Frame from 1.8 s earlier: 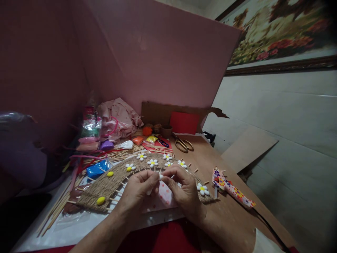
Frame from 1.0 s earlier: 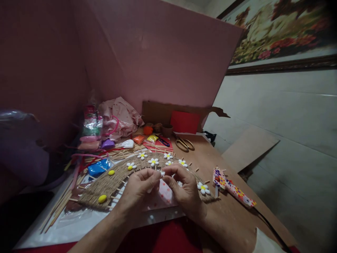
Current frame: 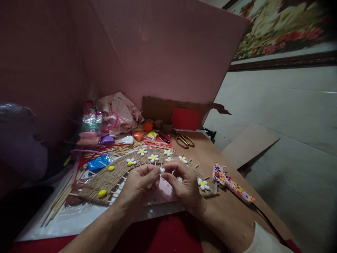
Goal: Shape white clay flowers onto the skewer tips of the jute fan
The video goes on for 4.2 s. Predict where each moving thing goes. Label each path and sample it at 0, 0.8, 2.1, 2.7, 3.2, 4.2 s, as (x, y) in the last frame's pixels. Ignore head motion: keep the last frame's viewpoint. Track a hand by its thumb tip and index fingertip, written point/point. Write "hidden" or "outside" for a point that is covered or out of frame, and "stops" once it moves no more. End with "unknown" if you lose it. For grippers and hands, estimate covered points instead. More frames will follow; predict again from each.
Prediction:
right hand: (163, 173)/(162, 170) (164, 172)/(162, 173) (167, 172)/(164, 174) (168, 171)/(167, 175) (170, 170)/(164, 170) (165, 172)/(163, 172)

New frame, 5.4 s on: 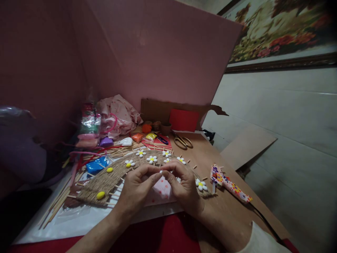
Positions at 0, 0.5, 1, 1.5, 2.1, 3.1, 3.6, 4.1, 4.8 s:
small white clay petal: (161, 171) (132, 158) hidden hidden hidden hidden hidden hidden hidden
left hand: (162, 174)/(163, 173) (133, 155)/(135, 155) (118, 162)/(120, 169) (117, 164)/(119, 170) (121, 163)/(123, 168) (120, 166)/(122, 170) (118, 168)/(119, 173) (121, 166)/(123, 171) (124, 163)/(123, 167)
right hand: (164, 171)/(161, 171) (160, 174)/(158, 177) (156, 184)/(153, 186) stops

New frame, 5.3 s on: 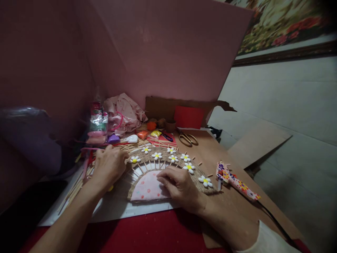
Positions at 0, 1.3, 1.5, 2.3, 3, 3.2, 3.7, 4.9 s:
small white clay piece: hidden (155, 163) (161, 169) (159, 168) (158, 168) (160, 170) (160, 172) (164, 169)
left hand: (125, 159)/(129, 161) (158, 164)/(158, 161) (164, 170)/(163, 164) (164, 170)/(161, 169) (163, 169)/(161, 168) (163, 171)/(159, 170) (163, 172)/(158, 171) (163, 167)/(157, 177)
right hand: (160, 179)/(158, 181) (166, 171)/(163, 168) (164, 176)/(162, 168) (165, 173)/(161, 173) (163, 172)/(163, 172) (163, 174)/(162, 174) (163, 176)/(161, 177) (166, 170)/(166, 170)

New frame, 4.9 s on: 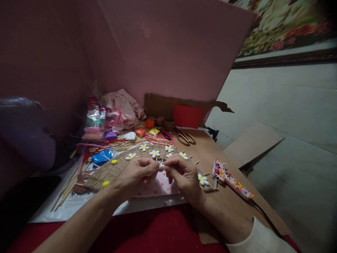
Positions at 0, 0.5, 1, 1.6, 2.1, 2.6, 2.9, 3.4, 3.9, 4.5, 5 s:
small white clay piece: (162, 166) (160, 164) (155, 163) (158, 165) (158, 165) (156, 164) (158, 165) (162, 168) stops
left hand: (161, 164)/(155, 174) (161, 161)/(158, 167) (161, 163)/(157, 162) (159, 158)/(159, 164) (156, 155)/(159, 164) (162, 165)/(158, 163) (161, 163)/(161, 162) (162, 163)/(158, 177) (163, 163)/(158, 177) (162, 162)/(158, 176) (162, 162)/(159, 172)

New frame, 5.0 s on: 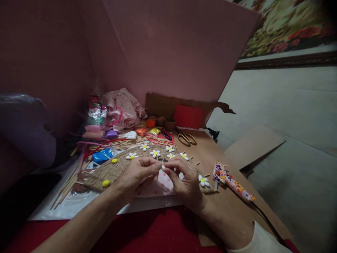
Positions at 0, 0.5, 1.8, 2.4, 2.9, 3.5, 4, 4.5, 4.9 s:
small white clay piece: (163, 167) (164, 166) (164, 169) (162, 163) (130, 162) (129, 163) (130, 162) stops
left hand: (163, 162)/(159, 172) (163, 163)/(157, 176) (165, 164)/(159, 175) (138, 137)/(138, 143) (102, 126)/(104, 134) (106, 131)/(107, 138) (107, 131)/(107, 137) (109, 131)/(109, 138) (110, 130)/(111, 138)
right hand: (166, 169)/(163, 169) (167, 169)/(164, 166) (164, 172)/(163, 168) (163, 166)/(162, 164) (135, 163)/(132, 164) (132, 163)/(131, 164) (132, 163)/(132, 163) (133, 161)/(134, 164) (135, 160)/(135, 162)

